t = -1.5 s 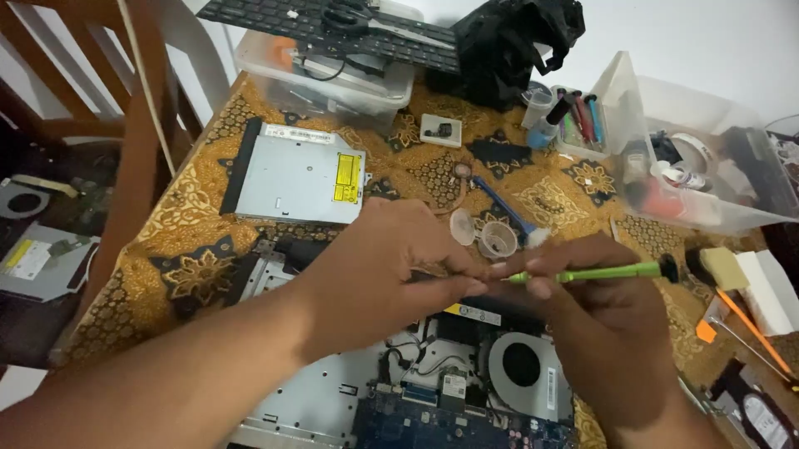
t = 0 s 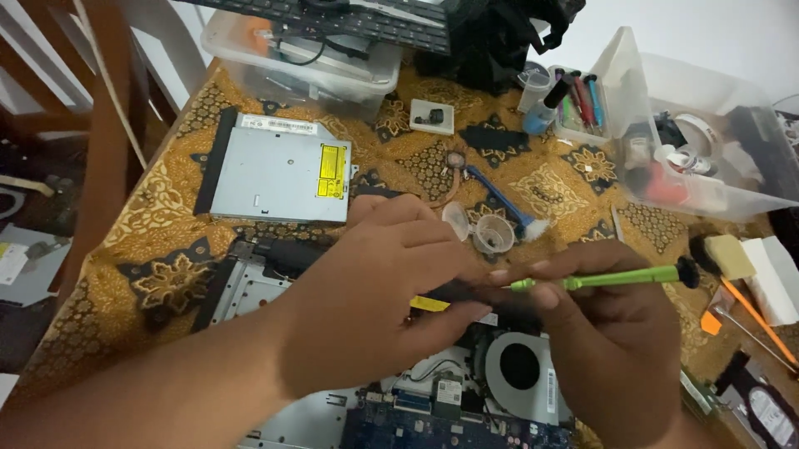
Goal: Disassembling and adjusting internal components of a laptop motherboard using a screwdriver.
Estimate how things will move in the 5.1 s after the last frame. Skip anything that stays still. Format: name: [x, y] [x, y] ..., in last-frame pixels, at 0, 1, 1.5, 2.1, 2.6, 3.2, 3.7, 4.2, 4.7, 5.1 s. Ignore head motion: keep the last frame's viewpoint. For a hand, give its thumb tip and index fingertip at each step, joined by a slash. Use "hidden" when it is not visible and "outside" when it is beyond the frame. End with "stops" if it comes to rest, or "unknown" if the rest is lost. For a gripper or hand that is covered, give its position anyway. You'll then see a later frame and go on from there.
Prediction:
green precision screwdriver: [602, 279] [568, 284] [567, 288] [568, 296] [575, 319] [557, 309] [533, 324] [543, 313] [526, 323] [536, 312]
left hand: [486, 315]/[489, 293] [451, 333]/[448, 287] [449, 331]/[449, 287] [451, 332]/[433, 300] [453, 326]/[444, 292] [453, 328]/[427, 302] [429, 323]/[387, 309] [423, 326]/[377, 311] [417, 325]/[366, 309] [413, 318]/[374, 304]
right hand: [540, 287]/[547, 274] [521, 276]/[514, 302] [517, 301]/[513, 339] [517, 321]/[521, 344] [536, 340]/[531, 351] [518, 339]/[568, 269] [540, 309]/[607, 340] [575, 323]/[579, 317] [553, 320]/[596, 343] [641, 379]/[545, 274]

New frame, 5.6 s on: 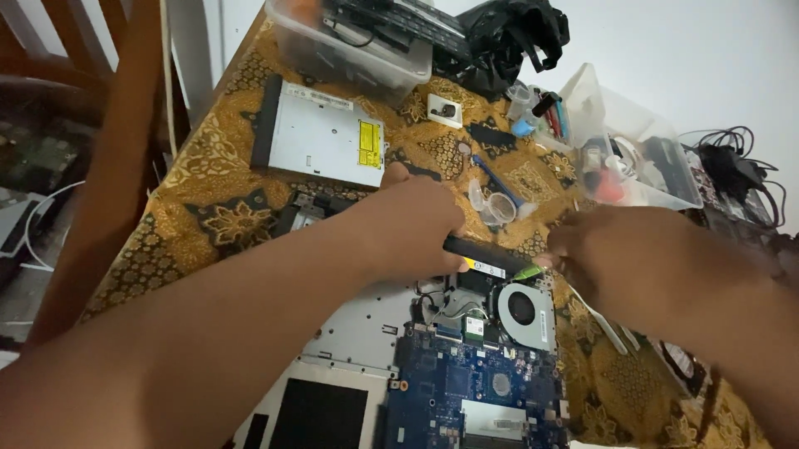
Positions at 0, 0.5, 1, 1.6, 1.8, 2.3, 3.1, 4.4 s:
green precision screwdriver: [537, 269] [542, 266] [532, 274] [651, 154] [587, 166] [540, 181] [558, 182] [584, 185]
left hand: [468, 265]/[431, 257] [467, 264]/[434, 261] [470, 268]/[435, 261] [471, 267]/[437, 262] [472, 264]/[445, 252] [471, 264]/[453, 242] [473, 261]/[455, 240] [497, 240]/[478, 230]
right hand: [586, 265]/[554, 268] [571, 261]/[562, 254] [578, 275]/[556, 285] [653, 146]/[697, 121] [586, 156]/[615, 133] [534, 184]/[551, 159] [548, 180]/[572, 158] [594, 165]/[613, 164]

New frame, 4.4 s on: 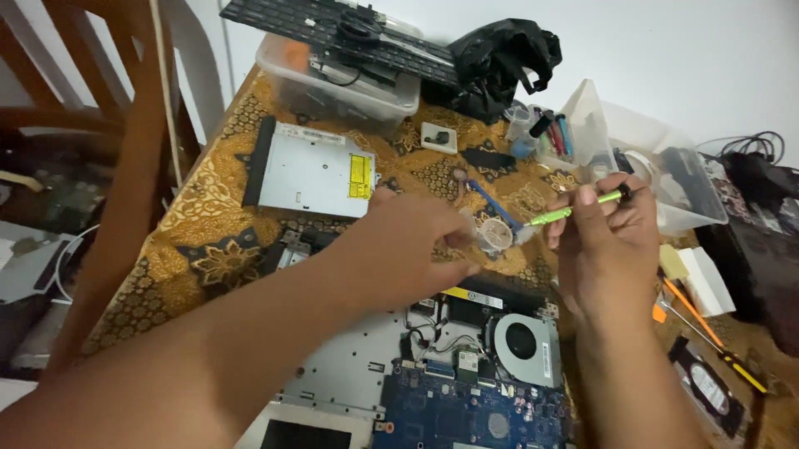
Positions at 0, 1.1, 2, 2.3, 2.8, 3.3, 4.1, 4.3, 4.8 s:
green precision screwdriver: [572, 211] [551, 227] [561, 240] [560, 244] [550, 246] [557, 236] [657, 383] [644, 392] [634, 392]
left hand: [479, 272]/[461, 261] [495, 269]/[483, 265] [483, 261]/[451, 266] [470, 258]/[448, 272] [467, 261]/[445, 278] [478, 263]/[453, 260] [462, 270]/[420, 282] [461, 270]/[433, 281] [458, 267]/[427, 286]
right hand: [580, 190]/[601, 188] [564, 206]/[589, 198] [544, 237]/[613, 226] [543, 246]/[608, 231] [532, 250]/[587, 232] [542, 232]/[594, 223] [639, 379]/[703, 365] [629, 389]/[682, 372] [620, 389]/[668, 373]

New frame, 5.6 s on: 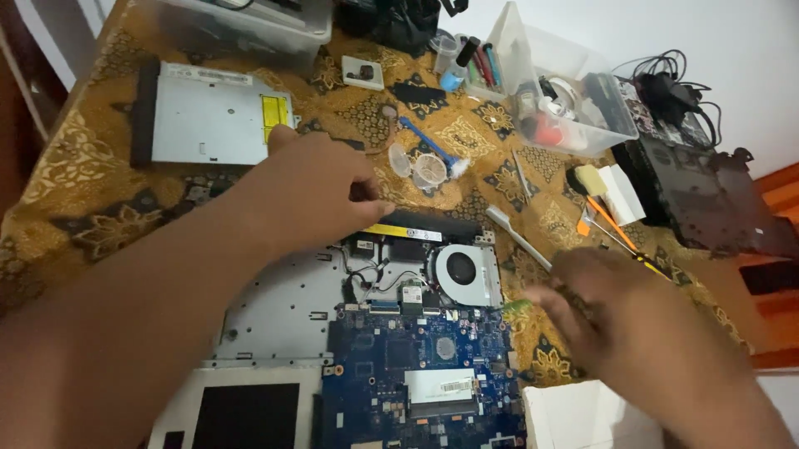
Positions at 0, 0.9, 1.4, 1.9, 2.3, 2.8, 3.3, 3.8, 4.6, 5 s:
green precision screwdriver: [531, 302] [532, 302] [524, 304] [536, 301] [528, 305] [544, 286] [567, 280] [499, 114] [471, 149] [470, 151]
right hand: [536, 294]/[579, 310] [580, 315]/[554, 305] [558, 300]/[580, 302] [592, 323]/[545, 290] [562, 305]/[564, 305] [558, 297]/[556, 278] [593, 287]/[576, 277] [499, 110]/[521, 88] [468, 151]/[488, 126] [469, 156]/[485, 131]

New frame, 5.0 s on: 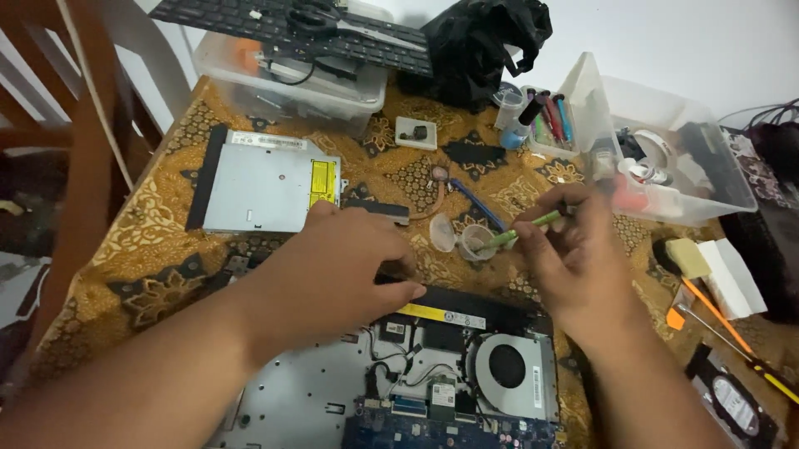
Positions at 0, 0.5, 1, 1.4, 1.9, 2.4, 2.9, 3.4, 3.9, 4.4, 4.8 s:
green precision screwdriver: [524, 228] [554, 215] [522, 225] [550, 219] [525, 251] [553, 251] [579, 309] [579, 308] [576, 308] [577, 284] [570, 274]
left hand: [424, 289]/[403, 300] [430, 282]/[409, 288] [429, 283]/[412, 286] [431, 275]/[416, 283] [459, 304]/[439, 301] [449, 270]/[459, 273] [453, 263]/[481, 218] [453, 272]/[484, 247] [467, 278]/[459, 277] [466, 284]/[456, 283] [471, 319]/[471, 242]
right hand: [523, 233]/[543, 207] [559, 211]/[581, 194] [520, 232]/[538, 211] [566, 209]/[575, 196] [535, 246]/[553, 229] [573, 240]/[601, 233] [561, 309]/[550, 298] [573, 301]/[662, 307] [571, 305]/[665, 319] [579, 287]/[655, 289] [568, 271]/[638, 271]

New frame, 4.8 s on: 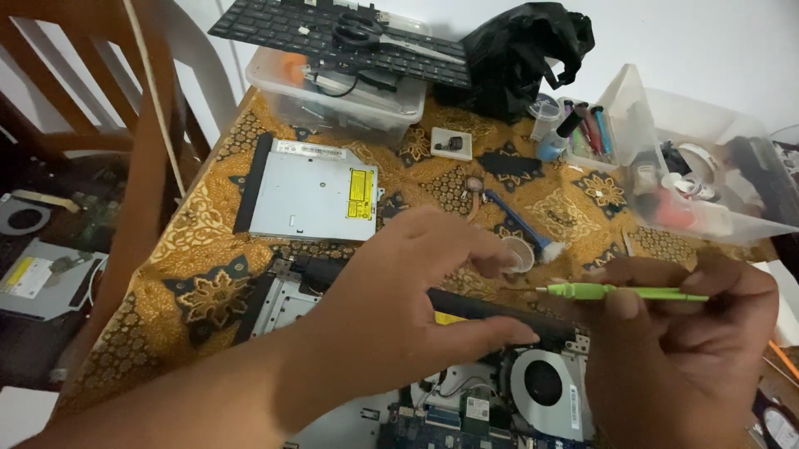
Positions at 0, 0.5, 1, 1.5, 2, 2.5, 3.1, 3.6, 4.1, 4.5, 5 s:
green precision screwdriver: [621, 293] [703, 284] [658, 328] [636, 324] [632, 323] [626, 327] [596, 337] [589, 344] [599, 335] [601, 347] [593, 342]
left hand: [525, 334]/[521, 257] [486, 312]/[478, 288] [466, 314]/[469, 298] stops
right hand: [619, 290]/[697, 293] [705, 274]/[782, 256] [652, 334]/[699, 307] [626, 330]/[661, 301] [620, 328]/[651, 300] [640, 335]/[630, 293] [697, 367]/[628, 332] [682, 353]/[650, 364] [630, 341]/[623, 303] [711, 370]/[688, 402] [725, 372]/[648, 363]

